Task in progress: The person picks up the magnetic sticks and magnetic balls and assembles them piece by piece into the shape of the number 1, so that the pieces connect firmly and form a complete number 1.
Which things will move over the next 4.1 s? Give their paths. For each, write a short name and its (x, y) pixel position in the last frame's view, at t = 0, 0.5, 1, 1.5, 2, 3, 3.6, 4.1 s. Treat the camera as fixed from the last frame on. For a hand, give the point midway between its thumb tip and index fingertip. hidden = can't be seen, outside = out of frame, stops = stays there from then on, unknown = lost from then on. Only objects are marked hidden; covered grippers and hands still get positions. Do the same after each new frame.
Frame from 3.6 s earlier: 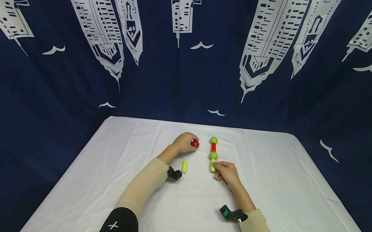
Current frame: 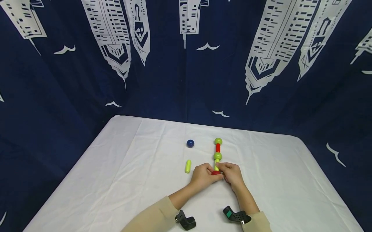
left hand: (222, 175) (222, 175) (222, 176) (221, 175) (221, 175) (222, 175) (221, 174) (209, 167)

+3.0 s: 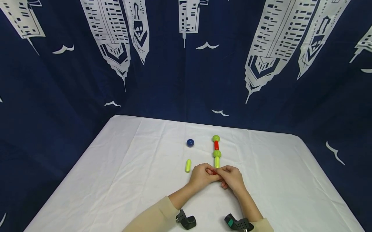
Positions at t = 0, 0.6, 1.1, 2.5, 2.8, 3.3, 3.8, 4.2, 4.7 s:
lime green magnetic stick: (188, 166) (188, 166) hidden (189, 163) (189, 163) (191, 166) (199, 171) (207, 176) (213, 180)
left hand: (222, 174) (221, 173) (209, 166) (194, 163) (193, 163) (196, 165) (205, 168) (213, 174) (218, 177)

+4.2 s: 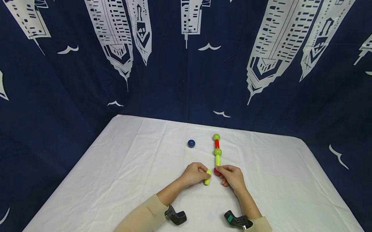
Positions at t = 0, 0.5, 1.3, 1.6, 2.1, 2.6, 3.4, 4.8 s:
lime green magnetic stick: (208, 177) (214, 181) (217, 181) stops
left hand: (213, 175) (218, 178) (222, 178) (222, 179) (223, 179) (222, 179) (221, 178) (220, 176)
right hand: (221, 168) (221, 168) (221, 168) (221, 168) (221, 167) (221, 167) (221, 168) (222, 180)

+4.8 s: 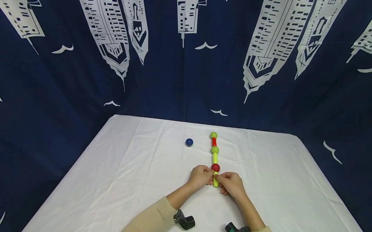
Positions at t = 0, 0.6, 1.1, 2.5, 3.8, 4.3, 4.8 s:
blue magnetic ball: (189, 142) (189, 142) (189, 142) (189, 144) (199, 162) (203, 171) (207, 180)
left hand: (218, 174) (211, 167) (194, 144) (195, 144) (205, 163) (209, 173) (213, 181)

